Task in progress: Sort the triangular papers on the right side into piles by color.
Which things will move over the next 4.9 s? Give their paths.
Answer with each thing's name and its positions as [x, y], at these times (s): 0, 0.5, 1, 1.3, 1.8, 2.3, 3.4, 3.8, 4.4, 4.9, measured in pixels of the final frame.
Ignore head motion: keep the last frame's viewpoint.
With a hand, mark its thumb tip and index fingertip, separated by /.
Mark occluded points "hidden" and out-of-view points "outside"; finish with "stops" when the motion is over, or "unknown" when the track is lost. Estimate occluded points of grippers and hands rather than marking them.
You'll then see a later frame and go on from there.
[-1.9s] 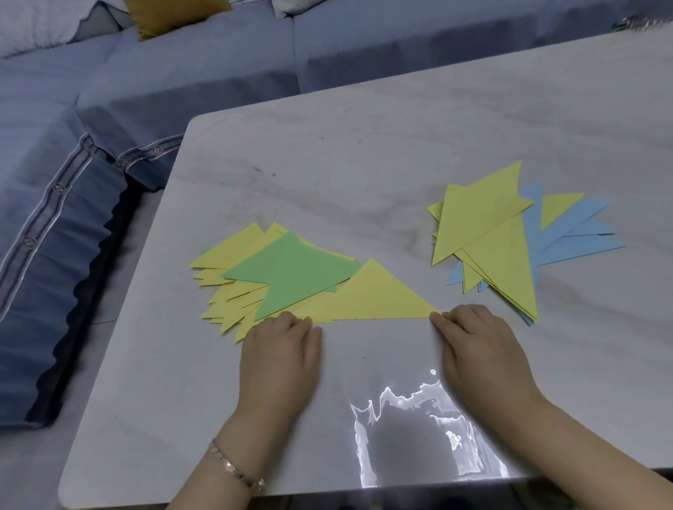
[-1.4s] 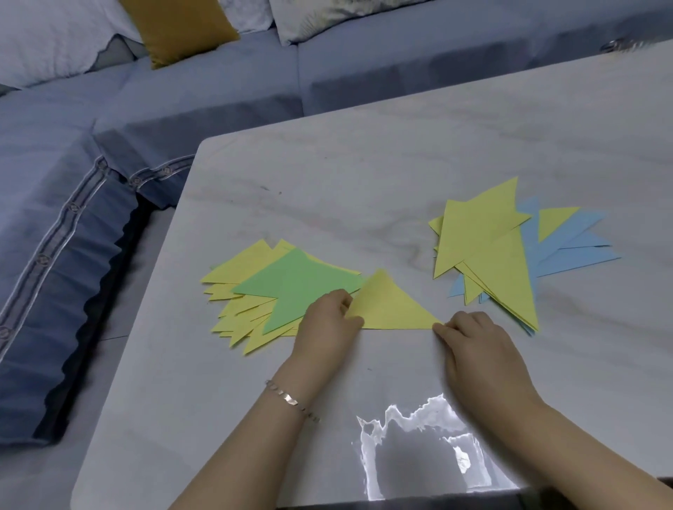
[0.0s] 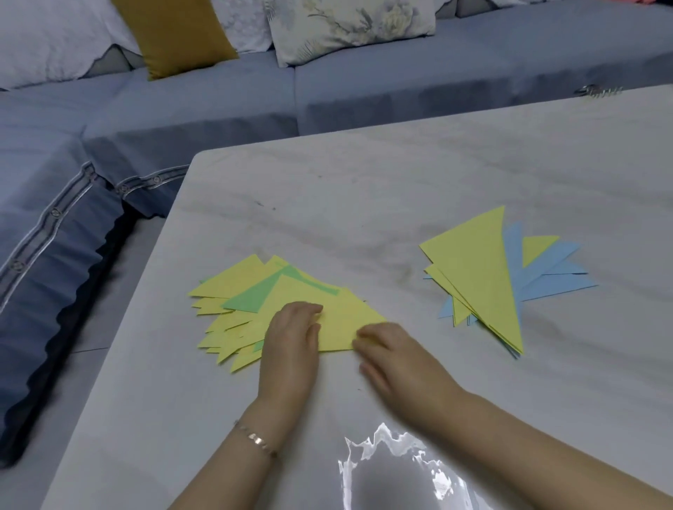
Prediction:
yellow paper triangle: [343, 323] [342, 325] [345, 325] [344, 326] [346, 328] [327, 303] [285, 297] stops
yellow paper triangle: [478, 264] [478, 264] [478, 264] [478, 264] [478, 264] [479, 257] [357, 327] [328, 318] [326, 320] [327, 324]
left hand: [311, 326]/[319, 308] [342, 382]/[342, 358] [381, 374]/[374, 361] [376, 378]/[366, 359] [289, 358]/[286, 375] [296, 308]/[292, 307] [322, 326]/[328, 293] [341, 373]/[332, 328] [342, 380]/[327, 336] [415, 380]/[403, 362]
right hand: [361, 360]/[352, 342] [386, 390]/[374, 362] [425, 365]/[412, 346] [429, 377]/[415, 347] [430, 381]/[414, 350] [463, 319]/[462, 295] [396, 371]/[390, 350] [337, 383]/[328, 342] [386, 372]/[385, 354] [426, 362]/[416, 347]

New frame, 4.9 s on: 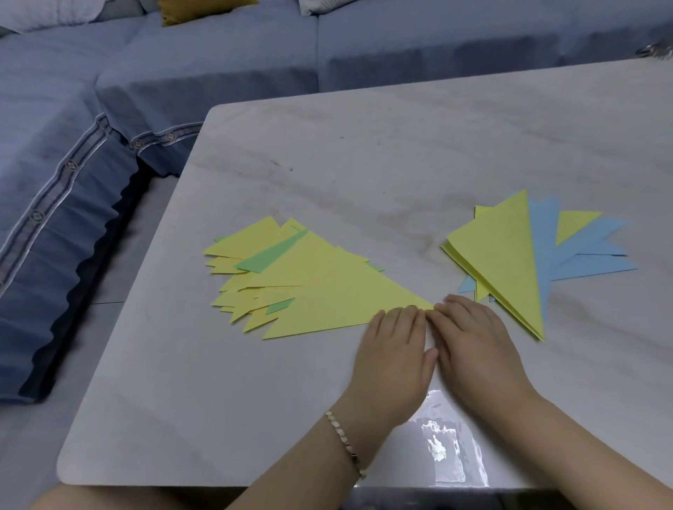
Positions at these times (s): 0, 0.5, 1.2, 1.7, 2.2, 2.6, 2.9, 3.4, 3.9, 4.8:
yellow paper triangle: [343, 290] [344, 290] [346, 295] [315, 262] [301, 261] stops
yellow paper triangle: [504, 253] [504, 253] [504, 253] [499, 241] [430, 273] [380, 292] [356, 283] [356, 286] [359, 287] [363, 290]
left hand: [431, 352]/[418, 334] [360, 356]/[345, 331] [319, 314]/[291, 284] [280, 271]/[260, 233] [442, 307]/[428, 309] [356, 297]/[357, 258] [369, 333]/[369, 291] [366, 352]/[356, 303] [401, 353]/[389, 323] [312, 351]/[299, 350]
right hand: [443, 336]/[433, 320] [451, 348]/[437, 318] [449, 348]/[433, 321] [488, 299]/[501, 268] [434, 333]/[424, 334] [416, 343]/[407, 316] [382, 356]/[377, 325] [417, 332]/[415, 319] [454, 329]/[455, 312] [459, 330]/[455, 312]

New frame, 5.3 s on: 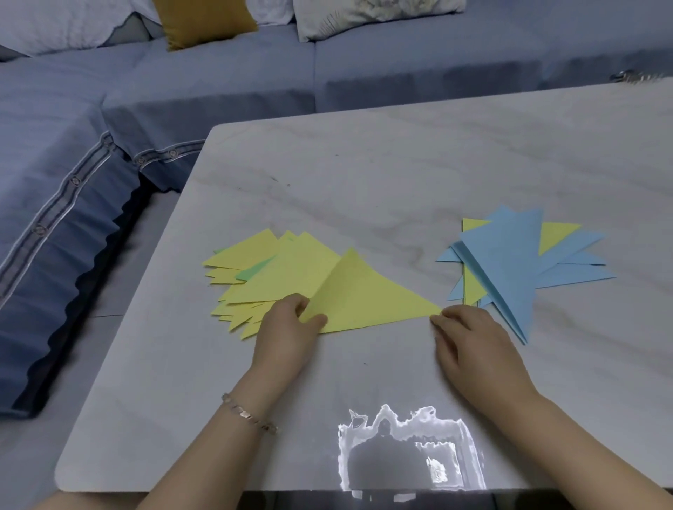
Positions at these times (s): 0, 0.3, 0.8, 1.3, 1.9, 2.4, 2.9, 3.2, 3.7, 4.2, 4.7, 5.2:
yellow paper triangle: [362, 297] [305, 266] [282, 264] stops
blue paper triangle: [508, 257] [505, 249] [418, 283] [389, 304] [355, 297] [337, 297] [337, 298] [337, 304] [336, 302] [336, 304] [279, 238] [270, 241]
yellow paper triangle: [553, 234] [553, 234] [553, 234] [553, 234] [553, 234] [553, 234] [553, 234] [553, 234] [553, 234] [553, 234] [510, 248] [493, 261]
left hand: [322, 312]/[311, 313] [263, 276]/[246, 255] [401, 303]/[381, 308] [372, 316]/[384, 314] [336, 283]/[349, 226] [349, 348]/[353, 312] [351, 351]/[351, 311] [408, 361]/[400, 346] [319, 375]/[312, 357] [318, 328]/[303, 315] [248, 260]/[242, 258] [406, 303]/[396, 296]
right hand: [447, 342]/[441, 325] [479, 307]/[472, 283] [410, 339]/[413, 294] [376, 389]/[355, 359] [399, 346]/[383, 321] [360, 352]/[354, 327] [433, 324]/[432, 314] [436, 336]/[433, 314] [437, 334]/[432, 315] [438, 341]/[431, 319] [468, 308]/[462, 287] [456, 317]/[459, 287]

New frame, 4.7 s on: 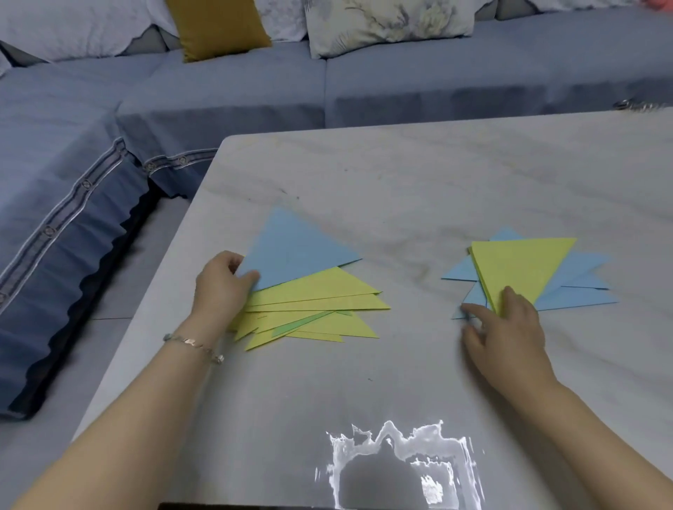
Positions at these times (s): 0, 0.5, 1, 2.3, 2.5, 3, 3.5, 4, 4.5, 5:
blue paper triangle: [291, 252] [267, 252] stops
yellow paper triangle: [515, 269] [498, 282] [391, 307] [344, 318] [345, 318] [342, 311] [349, 313] [308, 263] [300, 265] [300, 265]
blue paper triangle: [576, 265] [576, 265] [576, 265] [576, 265] [576, 265] [576, 265] [576, 265] [533, 273] [495, 291] [438, 306]
left hand: [257, 271]/[251, 268] [412, 320]/[403, 313] [362, 305]/[369, 292] [406, 386]/[394, 366] [373, 385]/[366, 366] [274, 341]/[266, 359] [319, 323]/[303, 302] [277, 281]/[266, 253] [424, 332]/[415, 331] [445, 334]/[441, 333]
right hand: [473, 327]/[467, 306] [461, 336]/[464, 306] [427, 357]/[409, 330] [437, 355]/[437, 339] [438, 355]/[437, 340] [437, 355]/[437, 339] [440, 366]/[435, 347] [478, 311]/[502, 297] [451, 338]/[462, 317] [454, 371]/[442, 358]

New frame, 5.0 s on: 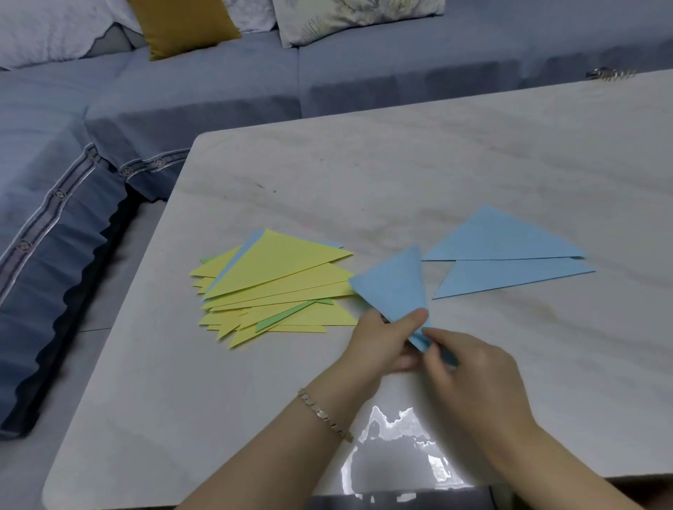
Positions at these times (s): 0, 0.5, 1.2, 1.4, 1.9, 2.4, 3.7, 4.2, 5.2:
blue paper triangle: [396, 286] [340, 306] [338, 307] [336, 307] [337, 309] [338, 314] [278, 287] stops
blue paper triangle: [496, 239] [496, 239] [496, 239] [496, 239] [496, 239] [496, 239] [449, 280] [352, 303] [347, 305]
left hand: [424, 315]/[421, 314] [316, 315]/[308, 258] [348, 361]/[337, 316] [412, 373]/[401, 355] [333, 381]/[321, 357] [318, 328]/[287, 309] [401, 304]/[404, 322] [293, 313]/[300, 292] [391, 377]/[383, 351]
right hand: [435, 351]/[422, 339] [364, 370]/[355, 327] [428, 336]/[434, 325] [427, 342]/[436, 327] [429, 340]/[434, 325] [432, 349]/[434, 328] [417, 314]/[409, 290] [373, 362]/[362, 319] [437, 339]/[438, 337]

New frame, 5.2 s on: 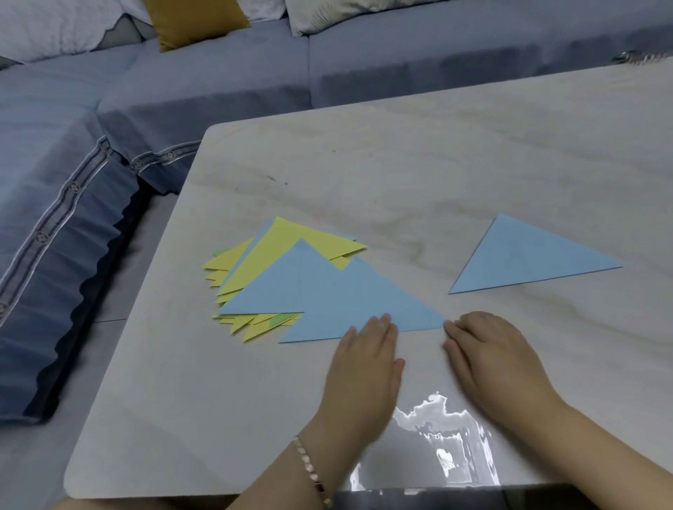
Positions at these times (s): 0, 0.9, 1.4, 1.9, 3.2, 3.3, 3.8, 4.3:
blue paper triangle: [362, 300] [361, 306] [350, 281] [287, 252] [286, 261] stops
blue paper triangle: [522, 257] [522, 257] [522, 257] [516, 251] [505, 270] [505, 270] [555, 267] [382, 296]
left hand: [407, 373]/[398, 346] [302, 324]/[291, 322] [297, 283]/[293, 291] [314, 291]/[309, 260] [462, 311]/[444, 287] [463, 308]/[440, 283] [475, 307]/[478, 302] [318, 295]/[325, 279]
right hand: [454, 335]/[455, 334] [459, 355]/[457, 338] [459, 349]/[451, 327] [457, 289]/[474, 252] [490, 337]/[471, 300] [494, 341]/[473, 307] [498, 360]/[471, 330] [420, 352]/[401, 332]

